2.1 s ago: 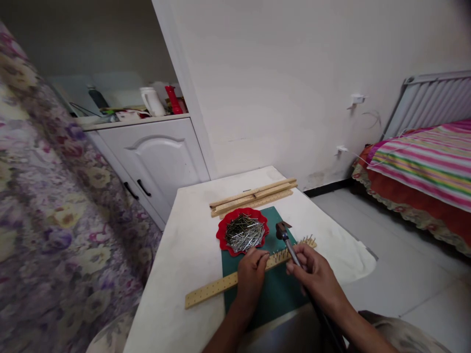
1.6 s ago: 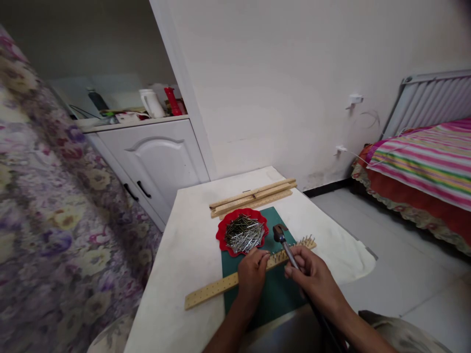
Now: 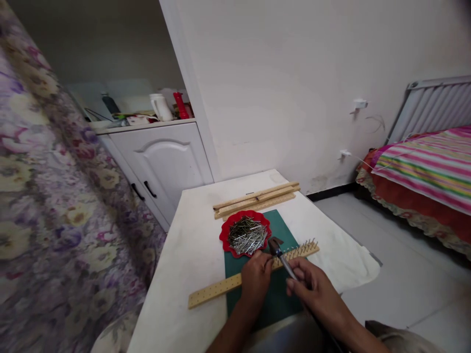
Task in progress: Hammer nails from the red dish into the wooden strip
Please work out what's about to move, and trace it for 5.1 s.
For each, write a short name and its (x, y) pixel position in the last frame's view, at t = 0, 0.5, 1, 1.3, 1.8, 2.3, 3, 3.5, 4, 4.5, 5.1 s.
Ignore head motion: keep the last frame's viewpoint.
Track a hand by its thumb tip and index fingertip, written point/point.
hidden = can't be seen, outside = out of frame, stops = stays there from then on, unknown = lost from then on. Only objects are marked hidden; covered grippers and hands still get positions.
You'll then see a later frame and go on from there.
claw hammer: (291, 273) (291, 267) (290, 267) (290, 266) (290, 262) (295, 259) (301, 259) (299, 260) (291, 276) (292, 279) (290, 282)
steel nail: hidden hidden hidden (246, 248) (276, 272) (281, 268) (270, 264) stops
left hand: (269, 261)/(274, 263) (248, 248)/(247, 251) (249, 248)/(247, 252) (245, 249)/(245, 252) (271, 273)/(272, 280) (279, 271)/(278, 272) (268, 265)/(271, 268) (269, 264)/(272, 267) (270, 264)/(273, 269) stops
right hand: (287, 280)/(287, 277) (288, 273)/(289, 274) (287, 275)/(289, 275) (285, 274)/(288, 272) (283, 267)/(286, 264) (288, 262)/(289, 259) (295, 259)/(296, 257) (293, 262)/(294, 261) (287, 285)/(288, 282) (290, 290)/(290, 288) (288, 293)/(290, 290)

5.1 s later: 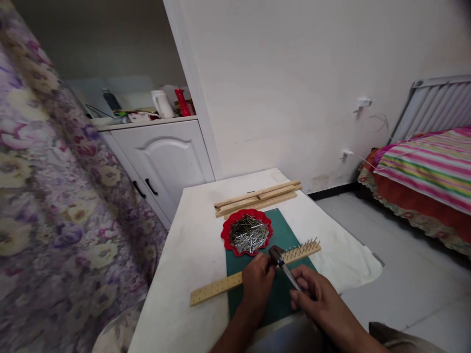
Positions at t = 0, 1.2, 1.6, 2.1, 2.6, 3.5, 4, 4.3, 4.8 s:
claw hammer: (293, 281) (292, 264) (290, 258) (293, 256) (290, 257) (293, 258) (287, 273) (286, 275) (290, 268)
steel nail: hidden hidden (253, 251) (268, 265) (277, 256) (269, 256) (269, 258) stops
left hand: (271, 265)/(275, 269) (248, 245)/(249, 249) (251, 253)/(252, 259) (272, 268)/(271, 275) (271, 254)/(271, 255) (268, 257)/(270, 261) (267, 259)/(269, 265) (266, 260)/(268, 265) (249, 250)/(251, 252)
right hand: (291, 292)/(293, 289) (288, 271)/(290, 269) (281, 263)/(285, 258) (286, 258)/(289, 254) (282, 258)/(284, 253) (286, 258)/(289, 257) (285, 283)/(285, 279) (283, 286)/(284, 281) (285, 276)/(287, 272)

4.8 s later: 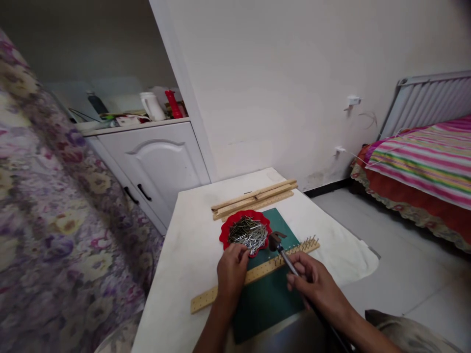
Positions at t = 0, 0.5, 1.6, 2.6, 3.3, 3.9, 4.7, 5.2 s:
claw hammer: (291, 268) (290, 268) (294, 257) (296, 262) (293, 277) (292, 281) (292, 270) (292, 269)
steel nail: hidden hidden (281, 269) (270, 263) (272, 265) (272, 265) hidden hidden
left hand: (250, 252)/(251, 255) (249, 247)/(249, 252) (281, 274)/(277, 271) (268, 265)/(271, 269) (270, 267)/(274, 270) (268, 268)/(272, 268) (244, 249)/(245, 253) (241, 249)/(243, 252)
right hand: (287, 277)/(288, 272) (285, 276)/(286, 272) (288, 260)/(289, 257) (288, 265)/(290, 263) (291, 289)/(289, 286) (292, 294)/(289, 290) (288, 277)/(288, 274) (287, 276)/(290, 275)

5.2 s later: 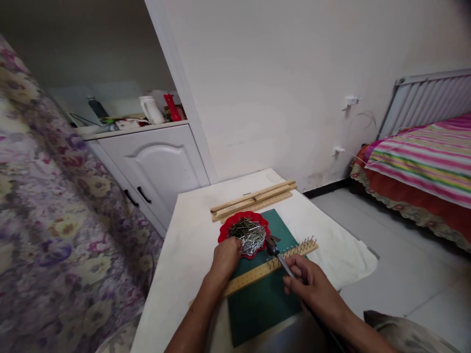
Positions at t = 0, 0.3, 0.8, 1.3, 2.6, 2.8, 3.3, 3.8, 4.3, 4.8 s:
claw hammer: (288, 271) (287, 267) (285, 263) (282, 264) (283, 277) (283, 279) (283, 278) (284, 272) stops
steel nail: hidden hidden (272, 273) (271, 272) (263, 264) (263, 264) (263, 263) hidden hidden hidden
left hand: (239, 250)/(241, 254) (243, 250)/(245, 253) (266, 275)/(271, 281) (264, 268)/(266, 271) (263, 266)/(265, 270) (262, 266)/(264, 271) (262, 267)/(265, 268) (240, 247)/(243, 246) (245, 246)/(248, 246) (243, 248)/(247, 246)
right hand: (284, 278)/(286, 276) (281, 273)/(284, 271) (277, 266)/(281, 262) (275, 267)/(277, 263) (279, 283)/(280, 280) (280, 288)/(280, 285) (281, 287)/(280, 284) (280, 280)/(282, 277) (281, 279)/(283, 276) (278, 275)/(280, 272)

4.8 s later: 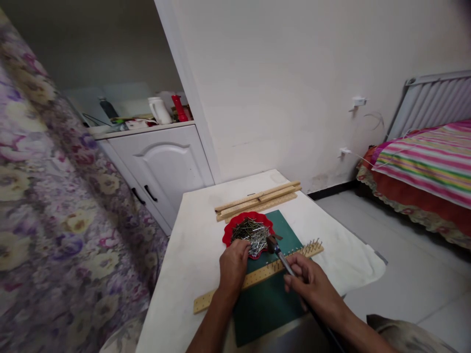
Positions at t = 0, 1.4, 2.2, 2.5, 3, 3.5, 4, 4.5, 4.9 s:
claw hammer: (289, 270) (283, 261) (293, 261) (293, 261) (292, 281) (291, 286) (298, 276) (307, 260) (300, 260)
wooden strip with rows of nails: (259, 276) (259, 276) (259, 276) (259, 276) (259, 276) (259, 276) (260, 275) (263, 271) (266, 269)
left hand: (247, 247)/(252, 246) (266, 264)/(267, 263) (267, 270)/(269, 273) (267, 270)/(270, 273) (267, 271)/(270, 275) (266, 272)/(269, 277) (263, 276)/(268, 273) (254, 281)/(260, 273) (251, 276)/(255, 270)
right hand: (284, 276)/(286, 273) (275, 262)/(278, 258) (286, 262)/(288, 260) (287, 264)/(289, 261) (288, 291)/(288, 287) (288, 299)/(290, 295) (293, 283)/(296, 281) (301, 263)/(302, 262) (295, 266)/(295, 262)

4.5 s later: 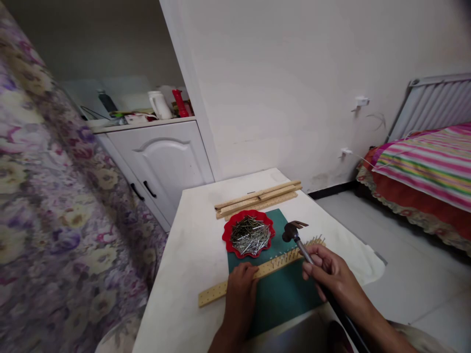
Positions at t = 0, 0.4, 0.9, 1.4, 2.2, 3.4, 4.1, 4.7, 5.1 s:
claw hammer: (308, 259) (301, 259) (296, 260) (296, 260) (294, 259) (297, 260) (290, 275) stops
steel nail: hidden hidden hidden hidden (283, 270) (269, 258) stops
left hand: (254, 279)/(260, 271) (250, 274)/(255, 268) (240, 246)/(240, 249) (243, 247)/(244, 250) (280, 273)/(282, 275) (268, 258)/(271, 262) stops
right hand: (303, 262)/(303, 261) (296, 265)/(296, 261) (290, 265)/(292, 264) (290, 265)/(292, 264) (286, 264)/(289, 258) (289, 264)/(292, 261) (286, 281)/(286, 278) stops

